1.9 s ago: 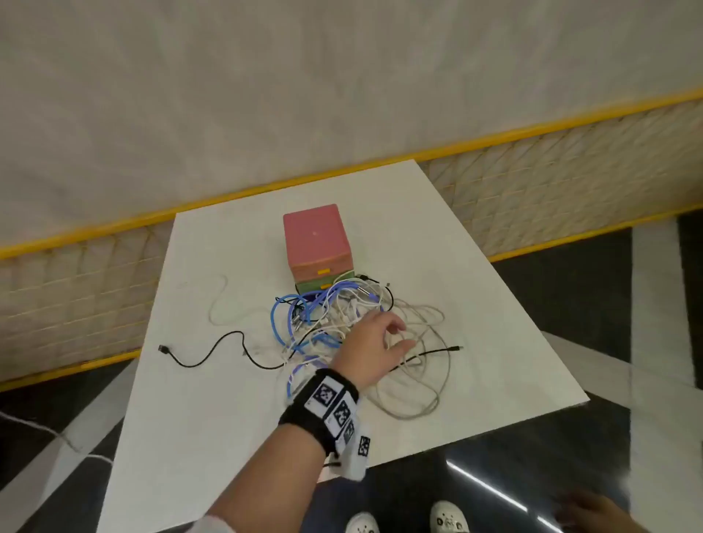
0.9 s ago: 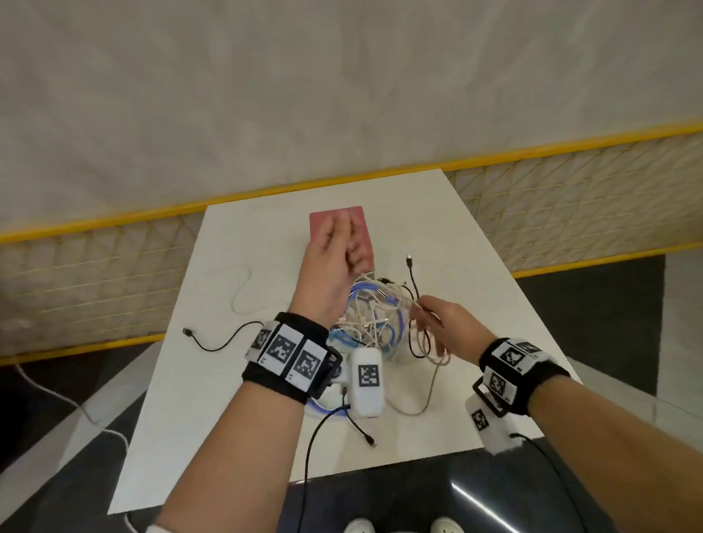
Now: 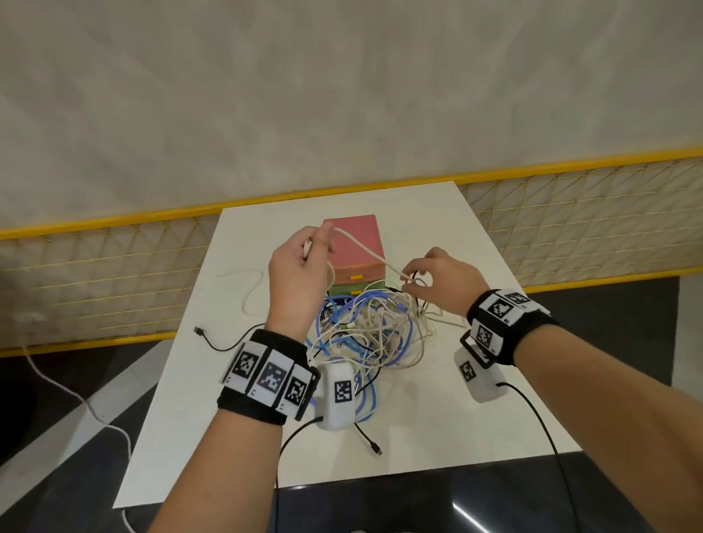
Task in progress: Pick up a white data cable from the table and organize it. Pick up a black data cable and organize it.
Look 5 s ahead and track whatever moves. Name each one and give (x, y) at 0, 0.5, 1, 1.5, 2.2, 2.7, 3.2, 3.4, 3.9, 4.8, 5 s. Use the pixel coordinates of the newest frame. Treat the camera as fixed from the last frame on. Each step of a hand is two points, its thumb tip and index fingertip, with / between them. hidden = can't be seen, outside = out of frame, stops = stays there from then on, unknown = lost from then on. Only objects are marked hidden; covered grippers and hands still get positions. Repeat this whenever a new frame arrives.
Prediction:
thick white data cable: (368, 251) (347, 229) (333, 245) (342, 238) (348, 226) (372, 228) (365, 213) (372, 226) (265, 393) (293, 419) (292, 445)
left hand: (322, 222)/(328, 253) (266, 193)/(280, 226) (384, 261)/(381, 235) (305, 208)/(296, 191) (332, 211)/(335, 178) (343, 211)/(333, 220) (327, 217)/(323, 238) (351, 227)/(345, 246) (350, 336)/(341, 350) (207, 250)/(226, 267) (245, 269)/(266, 289)
right hand: (402, 284)/(403, 277) (424, 273)/(415, 272) (396, 262)/(383, 255) (414, 268)/(409, 272) (403, 269)/(397, 280) (405, 261)/(399, 265) (411, 251)/(409, 256) (423, 254)/(416, 254) (406, 277)/(372, 278) (358, 492)/(362, 511) (378, 447)/(337, 444)

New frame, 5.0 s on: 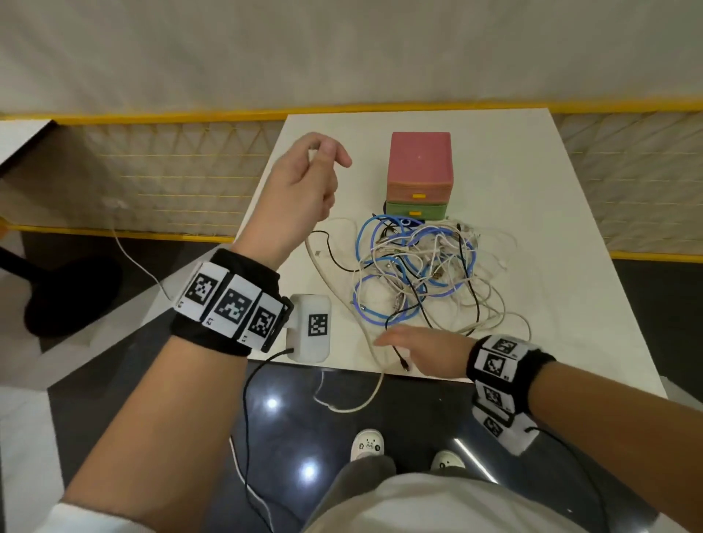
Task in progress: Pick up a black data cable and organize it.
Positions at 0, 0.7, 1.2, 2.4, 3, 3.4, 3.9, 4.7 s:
thick white data cable: (351, 311) (343, 329) (362, 359) (309, 350) (313, 335) (326, 339) (313, 331) (328, 383)
black data cable: (338, 266) (338, 266) (368, 220) (314, 149) (267, 157) (303, 131) (313, 80) (363, 336)
left hand: (326, 141)/(344, 164) (357, 216)/(368, 226) (356, 160)/(360, 186) (381, 155)/(375, 155) (365, 133)/(361, 96) (387, 167)/(377, 182) (359, 120)/(347, 147) (372, 305)/(360, 316)
right hand: (416, 351)/(377, 341) (378, 276)/(371, 282) (385, 246)/(384, 264) (382, 151)/(370, 163) (412, 190)/(393, 181) (427, 162)/(421, 174) (428, 161)/(426, 175) (402, 376)/(402, 383)

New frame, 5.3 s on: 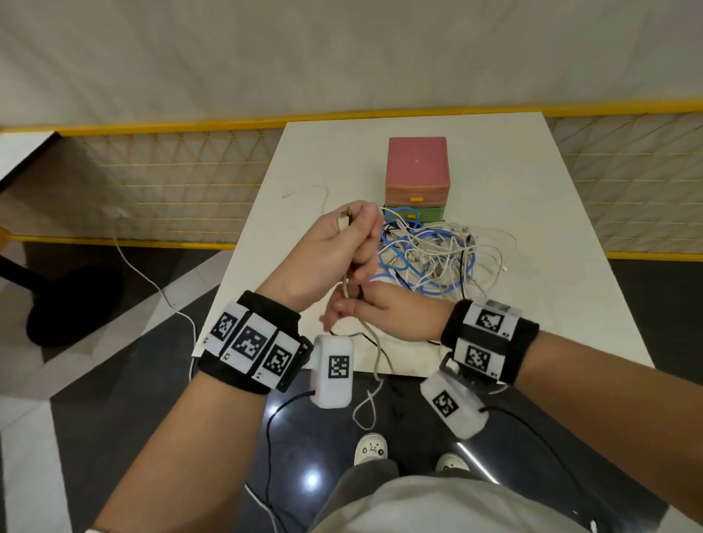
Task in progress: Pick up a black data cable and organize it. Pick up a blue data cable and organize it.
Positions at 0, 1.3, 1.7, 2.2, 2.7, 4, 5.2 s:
thick white data cable: (371, 335) (338, 316) (327, 334) (315, 333) (326, 303) (304, 343) (333, 357)
black data cable: (371, 341) (338, 322) (341, 326) (328, 327) (340, 299) (300, 234) (337, 351)
blue data cable: (398, 258) (398, 258) (398, 258) (377, 264) (362, 250) (331, 143) (366, 198)
left hand: (371, 207)/(372, 237) (305, 197)/(315, 222) (301, 214)/(296, 248) (312, 232)/(300, 261) (322, 196)/(332, 207) (268, 100)/(279, 135) (376, 165)/(371, 185)
right hand: (336, 304)/(332, 320) (367, 370)/(369, 379) (385, 295)/(373, 298) (393, 257)/(389, 254) (352, 213)/(353, 222) (389, 198)/(396, 217) (381, 153)/(383, 163)

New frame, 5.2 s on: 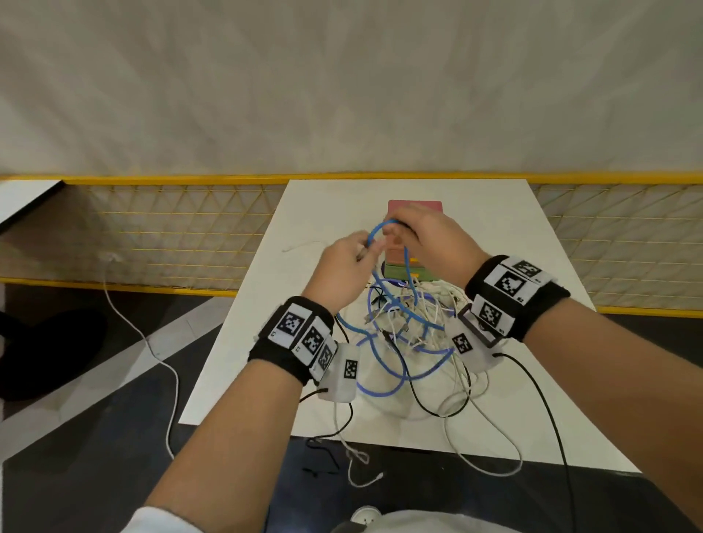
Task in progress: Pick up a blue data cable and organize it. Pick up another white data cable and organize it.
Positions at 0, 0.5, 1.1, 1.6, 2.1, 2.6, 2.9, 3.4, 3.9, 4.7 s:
thick white data cable: (338, 434) (329, 432) (325, 451) (300, 511) (344, 372) (375, 396) (383, 383) (381, 371) (384, 305) (385, 267)
black data cable: (343, 426) (329, 410) (296, 374) (315, 412) (355, 382) (383, 388) (394, 381) (396, 376) (406, 394) (406, 354)
blue data cable: (379, 275) (350, 189) (335, 349) (324, 509) (365, 397) (406, 409) (423, 397) (418, 375) (411, 311) (414, 336)
thin white data cable: hidden hidden hidden hidden (485, 339) (485, 339) (481, 332) (480, 248) (472, 182) (423, 216)
left hand: (384, 236)/(378, 253) (310, 193)/(315, 221) (330, 267)/(323, 297) (364, 342)/(356, 341) (324, 253)/(331, 265) (377, 271)/(382, 299) (388, 267)/(395, 291) (411, 271)/(403, 290) (397, 189)/(409, 190) (405, 167)/(408, 184)
right hand: (389, 225)/(390, 233) (416, 249)/(408, 252) (376, 390)/(384, 403) (378, 357)/(360, 336) (366, 423)/(363, 426) (510, 329)/(497, 331) (484, 342)/(478, 334) (510, 222)/(502, 217) (469, 132)/(478, 130) (409, 224)/(406, 227)

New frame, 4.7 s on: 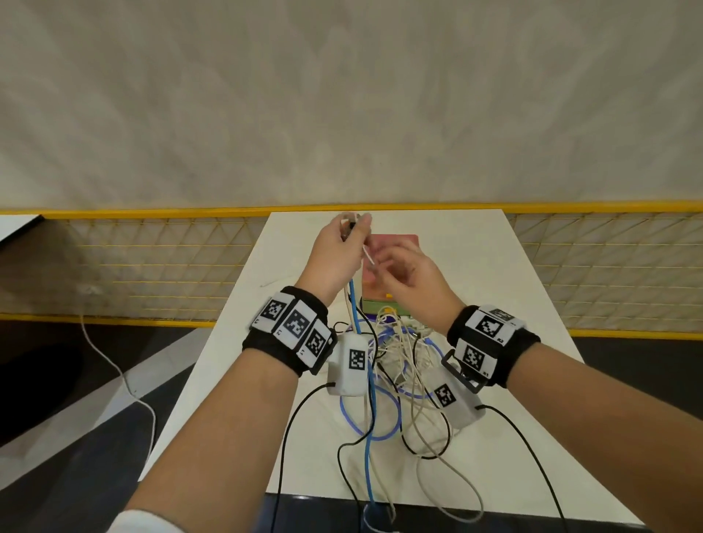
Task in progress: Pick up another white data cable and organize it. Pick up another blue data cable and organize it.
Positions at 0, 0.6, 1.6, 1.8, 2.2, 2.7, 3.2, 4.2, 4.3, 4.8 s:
thick white data cable: (349, 313) (341, 462) (315, 441) (311, 447) (317, 464) (311, 477) (305, 515) outside outside (317, 447)
black data cable: (371, 407) (335, 445) (302, 445) (296, 456) (309, 459) (323, 461) (315, 497) (290, 510) (298, 507) (315, 430)
blue data cable: (370, 396) (353, 433) (324, 442) (321, 447) (327, 468) (312, 477) (297, 506) (281, 522) (289, 519) (311, 434)
thin white data cable: (376, 269) (413, 257) (372, 266) (375, 242) (390, 270) (366, 263) (349, 236) (350, 500) (384, 516) (308, 440)
left hand: (367, 213)/(370, 229) (384, 244)/(381, 269) (314, 221)/(316, 246) (302, 236)/(307, 246) (382, 265)/(372, 270) (298, 228)/(299, 246) (285, 265)/(286, 281) (349, 436)/(350, 411) (340, 411)/(347, 401) (313, 304)/(317, 324)
right hand: (374, 269)/(370, 272) (388, 211)/(383, 225) (418, 315)/(418, 337) (423, 255)/(413, 274) (392, 267)/(384, 274) (436, 305)/(428, 317) (428, 275)/(419, 270) (377, 465)/(399, 474) (377, 439)/(398, 440) (308, 435)/(313, 453)

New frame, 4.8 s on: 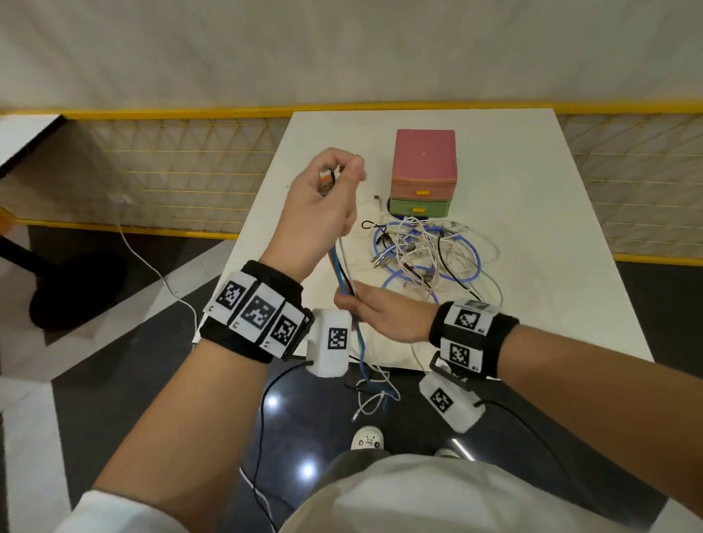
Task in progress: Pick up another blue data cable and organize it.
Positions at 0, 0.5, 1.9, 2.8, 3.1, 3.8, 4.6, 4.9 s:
thick white data cable: (351, 302) (331, 317) (343, 335) (322, 298) (324, 273) (334, 294) (341, 328) (336, 329)
black data cable: (349, 288) (341, 302) (354, 327) (336, 299) (331, 273) (335, 302) (325, 320) (322, 320)
blue data cable: (346, 291) (323, 301) (334, 331) (317, 293) (318, 273) (338, 306) (332, 320) (329, 321)
thin white data cable: (349, 275) (339, 278) (343, 313) (328, 282) (330, 257) (346, 310) (342, 336) (334, 237)
violet-blue data cable: (426, 264) (426, 264) (426, 264) (407, 272) (385, 248) (382, 222) (405, 219) (416, 188)
left hand: (351, 162)/(356, 182) (306, 123)/(311, 148) (342, 205)/(346, 225) (331, 202)/(332, 218) (338, 183)/(340, 181) (355, 118)/(359, 121) (387, 149)/(382, 156) (340, 134)/(340, 147)
right hand: (342, 299)/(345, 314) (357, 387)/(356, 394) (384, 385)/(363, 375) (388, 250)/(381, 252) (382, 180)/(380, 174) (399, 198)/(382, 184) (386, 144)/(385, 129) (427, 166)/(430, 178)

